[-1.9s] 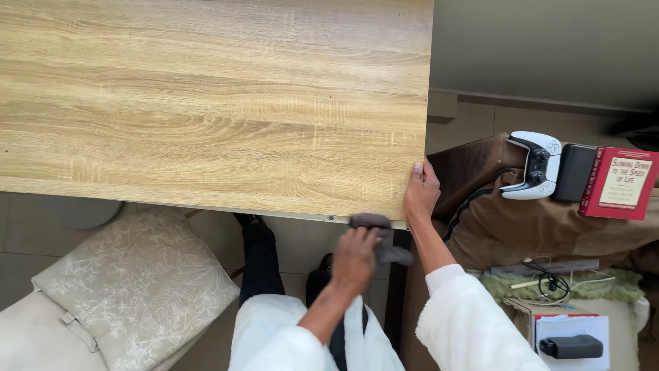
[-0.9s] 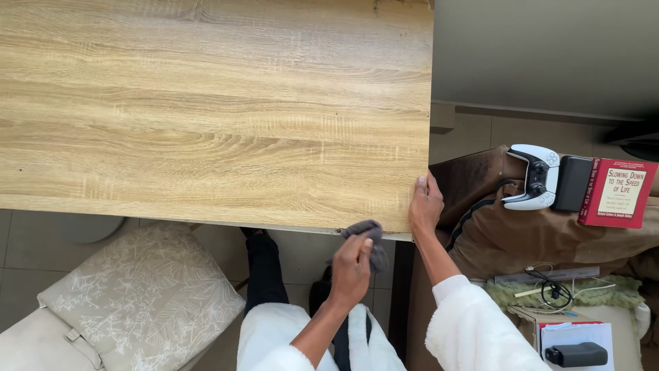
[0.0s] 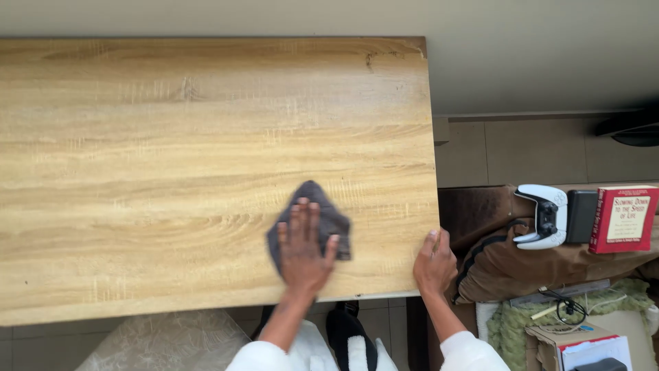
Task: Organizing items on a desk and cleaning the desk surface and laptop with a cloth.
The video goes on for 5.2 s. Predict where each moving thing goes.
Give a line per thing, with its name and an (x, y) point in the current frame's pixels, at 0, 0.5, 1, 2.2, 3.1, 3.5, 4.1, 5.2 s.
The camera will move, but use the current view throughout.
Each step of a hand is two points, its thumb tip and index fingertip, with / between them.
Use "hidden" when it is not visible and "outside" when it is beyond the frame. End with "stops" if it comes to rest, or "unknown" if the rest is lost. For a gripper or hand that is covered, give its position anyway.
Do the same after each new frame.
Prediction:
dark grey cloth: (310, 229) (142, 162) (421, 143) (327, 34) (198, 102) (359, 181) (520, 313) outside
left hand: (335, 236)/(309, 204) (181, 164)/(127, 147) (443, 192)/(452, 161) (353, 50)/(320, 42) (226, 132)/(203, 100) (364, 203)/(356, 170) (441, 316)/(446, 293) outside
right hand: (431, 232)/(434, 226) (431, 233)/(433, 231) (431, 231)/(435, 232) (434, 237)/(439, 238) (433, 234)/(436, 235) (430, 233)/(431, 237) (450, 297)/(437, 284) outside

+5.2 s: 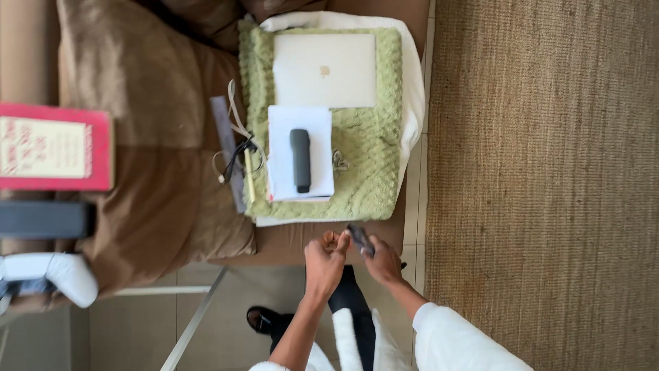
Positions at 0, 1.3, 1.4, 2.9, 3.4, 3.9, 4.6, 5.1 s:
dark grey cloth: (364, 242) (363, 173) (363, 173) (322, 276) outside outside outside outside
silver laptop: (324, 71) (320, 75) (321, 69) outside outside outside outside outside
left hand: (347, 233)/(344, 249) (279, 78)/(278, 78) (279, 77)/(279, 77) outside outside outside outside outside
right hand: (363, 250)/(368, 240) (352, 81)/(361, 91) (351, 76)/(361, 84) (343, 262)/(339, 248) outside outside outside outside

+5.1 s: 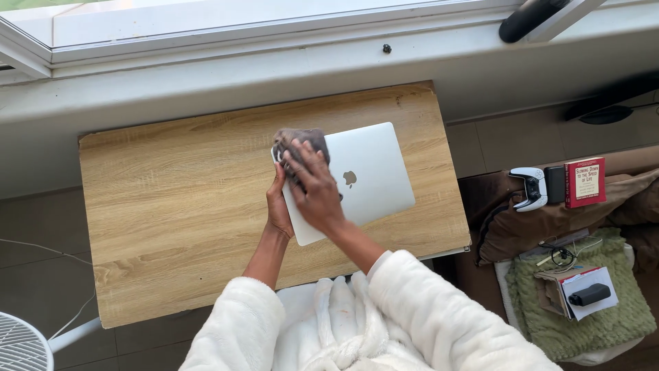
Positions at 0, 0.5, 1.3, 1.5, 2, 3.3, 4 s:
dark grey cloth: (302, 155) (371, 134) (360, 240) (369, 224) (346, 194) (346, 190) (535, 336)
silver laptop: (345, 182) (329, 179) (307, 188) (307, 191) (302, 163) (295, 156) (295, 150)
left hand: (276, 165)/(301, 152) (257, 171)/(286, 157) (241, 171)/(270, 167) (243, 171)/(268, 169) (277, 166)/(253, 163) (270, 165)/(248, 158) (446, 229)/(446, 217)
right hand: (292, 175)/(289, 150) (358, 164)/(361, 138) (363, 214)/(363, 214) (353, 193)/(358, 186) (334, 173)/(341, 169) (345, 178)/(357, 186) (532, 326)/(532, 336)

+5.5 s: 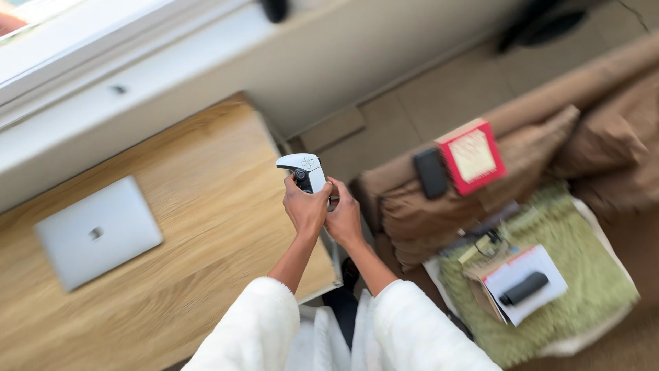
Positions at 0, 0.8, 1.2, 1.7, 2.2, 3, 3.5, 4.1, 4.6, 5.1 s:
white game controller: (307, 177) (195, 185) (184, 191) stops
black power bank: (431, 173) (431, 173) (431, 173) (431, 173) (431, 173) (328, 171) (229, 169) (234, 170) (235, 171) (232, 177)
left hand: (327, 183)/(296, 175) (203, 192)/(183, 183) (185, 212)/(172, 199) (187, 229)/(178, 210) (185, 226)/(172, 202) (324, 222)/(306, 191) (194, 230)/(167, 214) (195, 228)/(185, 214) stops
right hand: (313, 207)/(327, 177) (201, 201)/(207, 185) (179, 215)/(198, 186) (181, 216)/(203, 188) (390, 190)/(410, 187) (315, 183)/(342, 176) (217, 184)/(242, 170) (222, 185)/(244, 171) (225, 185)/(253, 171) (280, 194)/(292, 189)

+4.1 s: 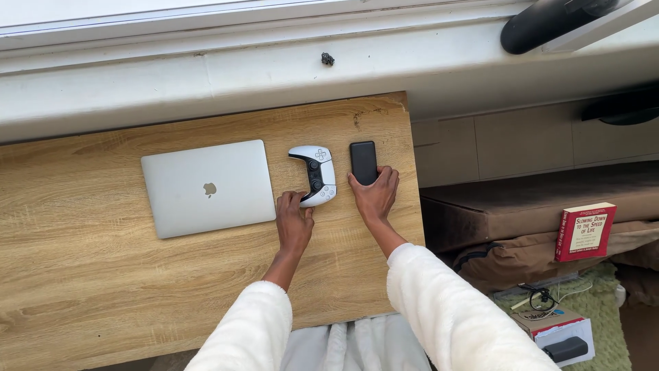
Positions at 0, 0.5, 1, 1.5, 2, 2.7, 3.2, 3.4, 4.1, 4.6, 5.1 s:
dark grey oblong device: (564, 350) (564, 350) (564, 350) (564, 350) (564, 350) outside outside stops
black and red notebook with white papers: (563, 343) (563, 343) (563, 343) (563, 343) (563, 343) (563, 343) (563, 343) (565, 350) (571, 364) (522, 295) (377, 276)
left hand: (310, 210)/(304, 193) (310, 210)/(305, 192) (309, 210)/(301, 189) (361, 266)/(354, 253) (522, 334)/(523, 324) (550, 347)/(547, 329) (557, 346)/(559, 329) (553, 343)/(552, 330) (556, 351)/(558, 334) (502, 297)/(505, 285) (351, 283)/(348, 268)
right hand: (349, 176)/(377, 171) (360, 180)/(385, 173) (415, 209)/(422, 206) (505, 303)/(502, 306) (556, 355)/(564, 369) (565, 370)/outside (554, 366)/(552, 368) (558, 359)/(551, 361) (555, 369)/(561, 369) (525, 300)/(532, 287) (388, 275)/(391, 267)

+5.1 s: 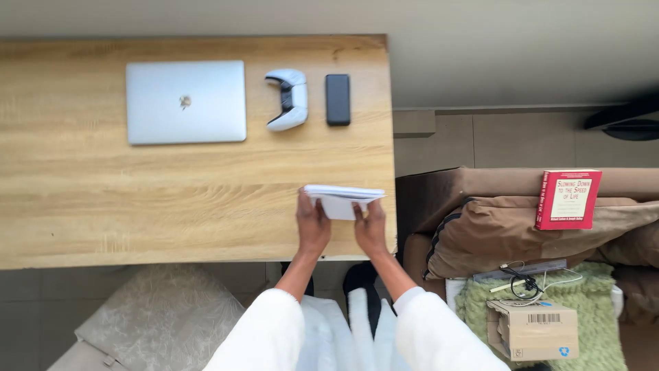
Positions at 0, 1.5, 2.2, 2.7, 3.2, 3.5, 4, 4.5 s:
black and red notebook with white papers: (343, 201) (201, 222) (111, 217) (70, 139) (89, 113) stops
left hand: (316, 208)/(313, 190) (184, 235)/(158, 213) (91, 254)/(75, 231) (51, 169)/(27, 159) (77, 139)/(54, 133) (69, 136)/(36, 121) (84, 109)/(67, 60) (75, 102)/(87, 68)
right hand: (356, 205)/(359, 195) (218, 220)/(219, 210) (126, 209)/(142, 199) (90, 138)/(101, 123) (107, 118)/(124, 103) (124, 114)/(133, 101) (118, 97)/(123, 90) (117, 89)/(119, 90)

